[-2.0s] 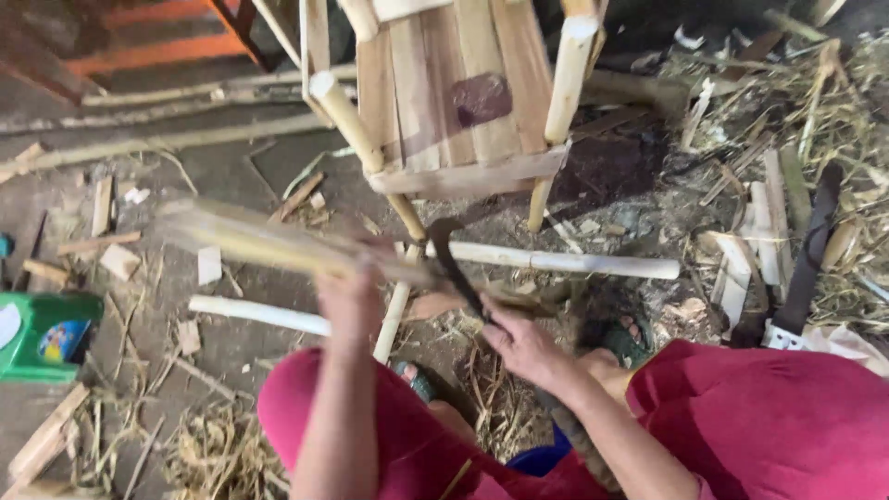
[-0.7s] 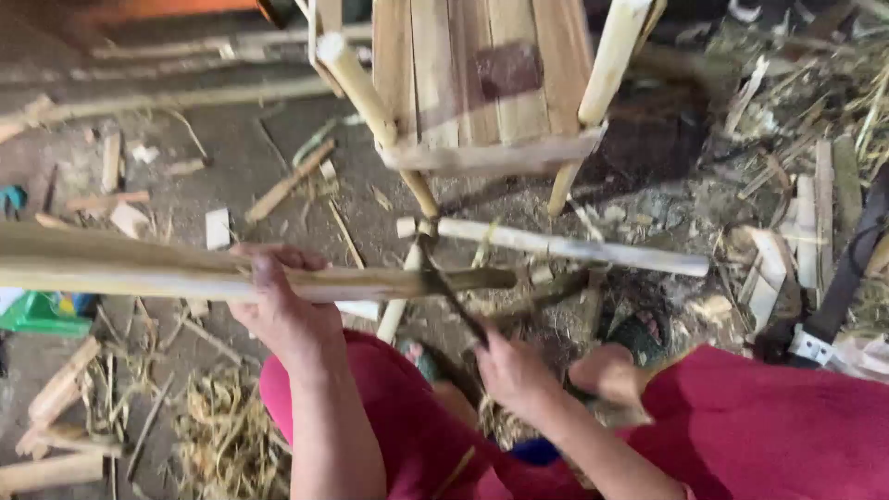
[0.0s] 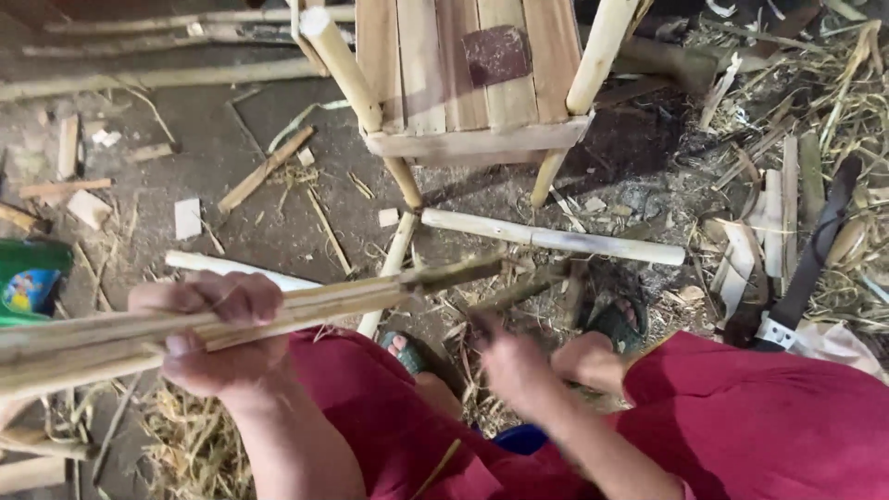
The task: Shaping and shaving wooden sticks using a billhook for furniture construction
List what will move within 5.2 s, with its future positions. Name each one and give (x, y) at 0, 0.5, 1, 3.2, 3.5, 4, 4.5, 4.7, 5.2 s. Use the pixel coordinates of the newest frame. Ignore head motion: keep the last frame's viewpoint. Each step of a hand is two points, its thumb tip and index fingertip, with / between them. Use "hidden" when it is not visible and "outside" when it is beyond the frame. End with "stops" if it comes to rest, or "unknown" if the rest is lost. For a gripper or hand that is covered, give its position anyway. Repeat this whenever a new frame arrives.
long partly peeled wooden stick: (257, 317) (257, 326) (243, 302) (217, 309) (232, 320) (265, 325) (276, 350) (275, 357) (266, 360)
curved billhook with long handle: (486, 336) (510, 313) (539, 321) (514, 336) (522, 346) (534, 318) (608, 341) (549, 355) (534, 344)
left hand: (181, 335)/(184, 314) (153, 371)/(161, 382) (183, 313)/(191, 263) (86, 340)/(111, 294) (83, 370)/(105, 306) (89, 382)/(125, 312) (49, 471)/(48, 433) (27, 481)/(72, 410) (22, 476)/(52, 384)
right hand: (491, 344)/(479, 307) (519, 349)/(502, 300) (536, 335)/(536, 319) (506, 344)/(501, 326) (522, 352)/(488, 326) (507, 315)/(517, 270) (606, 332)/(576, 289) (538, 344)/(519, 289) (516, 337)/(501, 291)

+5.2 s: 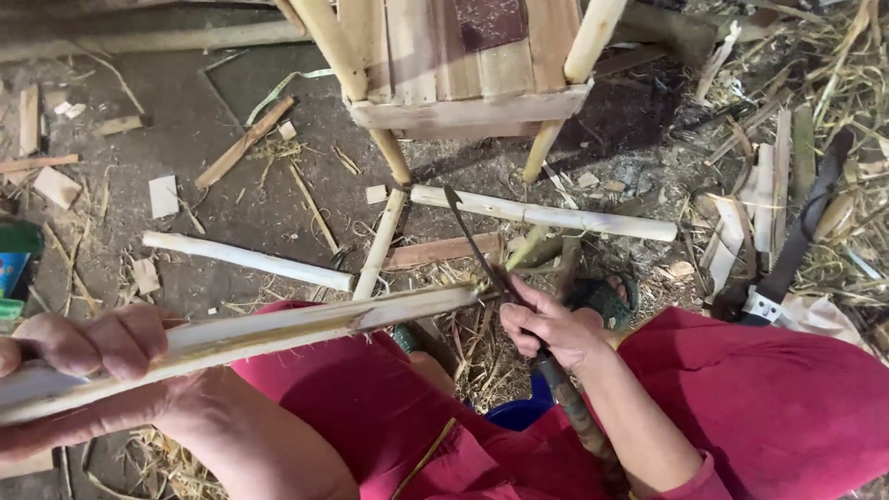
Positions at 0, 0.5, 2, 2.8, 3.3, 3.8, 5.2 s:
long partly peeled wooden stick: (250, 336) (278, 315) (243, 299) (239, 334) (247, 332) (224, 288) (276, 278)
curved billhook with long handle: (528, 319) (608, 309) (622, 307) (516, 324) (618, 302) (522, 333) (556, 303)
left hand: outside/(11, 362) outside (59, 396)/(11, 336) outside outside (6, 365)/(7, 249) outside
right hand: (510, 312)/(495, 266) (590, 271)/(598, 242) (605, 260)/(603, 242) (488, 305)/(478, 272) (596, 244)/(606, 234) (504, 296)/(481, 270) (534, 267)/(532, 239)

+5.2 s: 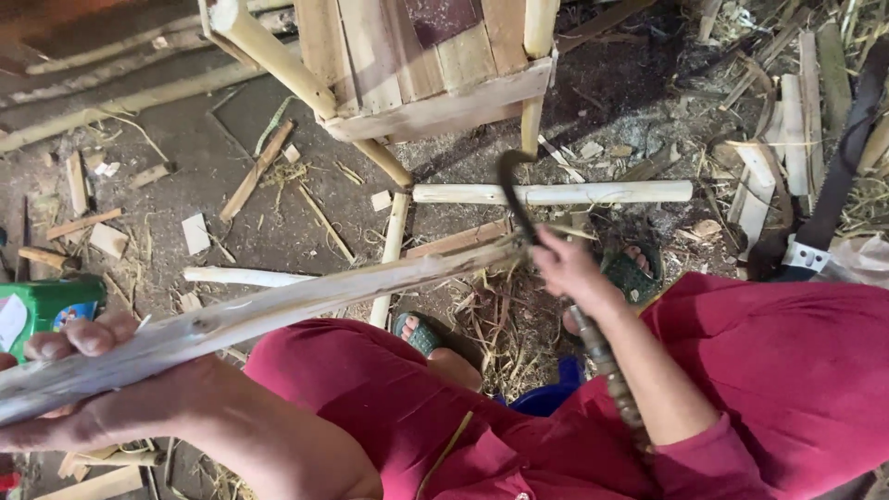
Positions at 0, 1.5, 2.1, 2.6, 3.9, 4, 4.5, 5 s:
long partly peeled wooden stick: (264, 312) (239, 285) (272, 273) (264, 257) (242, 292) (239, 291) (232, 318) (248, 313)
curved billhook with long handle: (564, 292) (566, 321) (415, 329) (427, 305) (471, 294) (432, 323) (508, 273) (512, 279)
left hand: outside (197, 306)/(225, 267) (200, 263)/(188, 260) (195, 239)/(181, 256) (115, 301)/(144, 286) (111, 310)/(133, 298) (60, 377)/(64, 334) (62, 356)/(82, 342)
right hand: (534, 258)/(530, 230) (537, 293)/(544, 312) (430, 330)/(414, 305) (439, 310)/(426, 288) (482, 320)/(473, 280) (448, 328)/(454, 290) (505, 301)/(502, 266) (510, 306)/(509, 271)

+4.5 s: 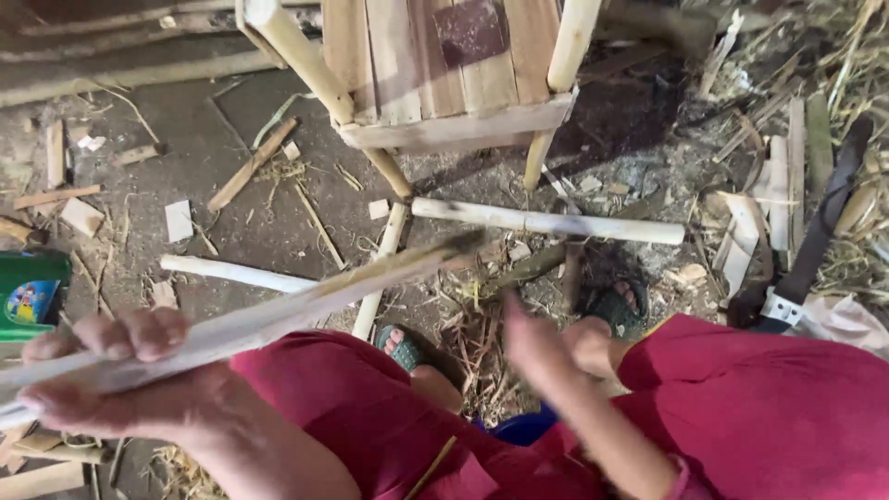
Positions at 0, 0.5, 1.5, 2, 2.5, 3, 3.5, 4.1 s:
long partly peeled wooden stick: (243, 329) (255, 323) (254, 321) (281, 325) (283, 334) (282, 326) (266, 307) (272, 204)
curved billhook with long handle: (508, 299) (512, 306) (563, 322) (548, 332) (530, 314) (585, 299) (606, 330) (544, 331)
left hand: (60, 382)/(68, 336) (58, 358)/(78, 342) (80, 346)/(99, 334) (96, 374)/(116, 335) (107, 365)/(124, 330) (117, 325)/(131, 319) (205, 286)/(233, 288) (398, 220)/(383, 223)
right hand: (503, 327)/(503, 291) (509, 332)/(510, 297) (567, 282)/(520, 267) (523, 292)/(533, 241) (508, 303)/(521, 261) (572, 278)/(579, 248) (565, 267)/(580, 237) (518, 321)/(529, 337)

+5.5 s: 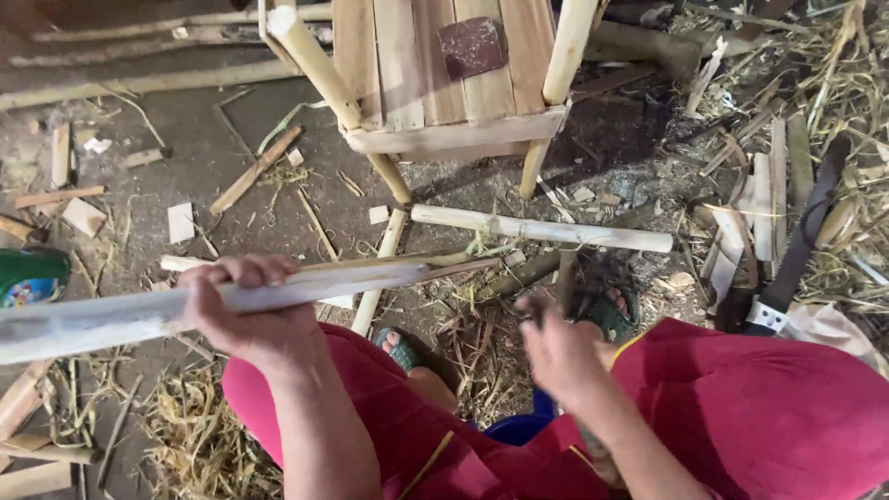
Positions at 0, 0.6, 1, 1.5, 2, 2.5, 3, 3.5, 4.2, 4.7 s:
long partly peeled wooden stick: (257, 293) (243, 319) (230, 313) (242, 325) (266, 296) (279, 309) (273, 308) (216, 325) (228, 325) (311, 236)
curved billhook with long handle: (546, 333) (520, 322) (474, 367) (490, 331) (461, 351) (491, 328) (506, 311) (587, 336) (437, 383) (547, 360)
left hand: (203, 275)/(219, 276) (169, 300)/(177, 308) (180, 333)/(148, 283) (172, 333)/(181, 302) (193, 293)/(208, 286) (198, 309)/(218, 291) (116, 332)/(135, 306) (123, 360)/(160, 314) (221, 336)/(256, 307) (368, 237)/(365, 236)
right hand: (528, 327)/(521, 301) (514, 334)/(517, 317) (481, 375)/(477, 343) (486, 348)/(485, 321) (478, 367)/(480, 337) (495, 352)/(495, 331) (514, 338)/(513, 313) (557, 307)/(556, 294) (460, 384)/(448, 341) (532, 346)/(528, 351)

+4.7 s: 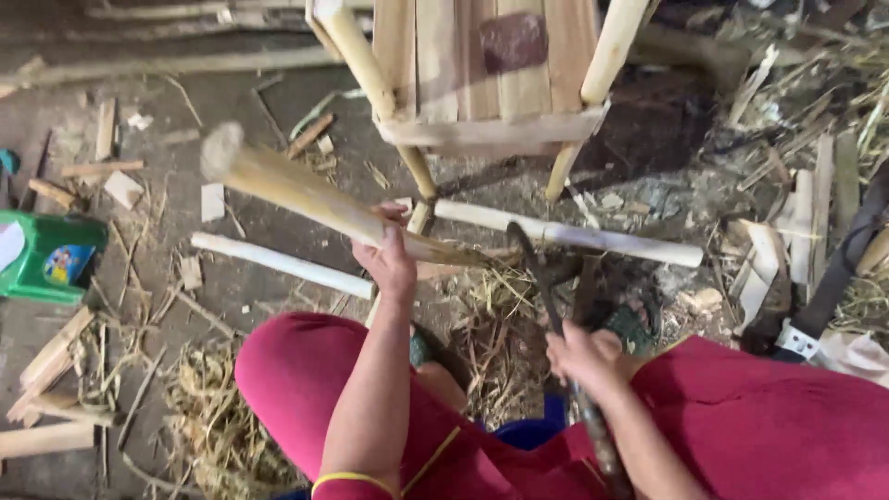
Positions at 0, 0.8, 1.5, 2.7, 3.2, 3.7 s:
long partly peeled wooden stick: (340, 215) (140, 172) outside (298, 70) (275, 64) (260, 67)
curved billhook with long handle: (567, 354) outside (528, 172) (538, 171) (511, 175) (540, 170)
left hand: (396, 219)/(393, 218) (181, 124)/(164, 99) outside (388, 13)/(332, 4) (344, 11)/(297, 18) outside/(265, 18)
right hand: (552, 339)/(547, 344) (812, 453)/(834, 387) (540, 228)/(555, 166) (549, 175)/(540, 187) (538, 203)/(535, 166) (554, 216)/(539, 216)

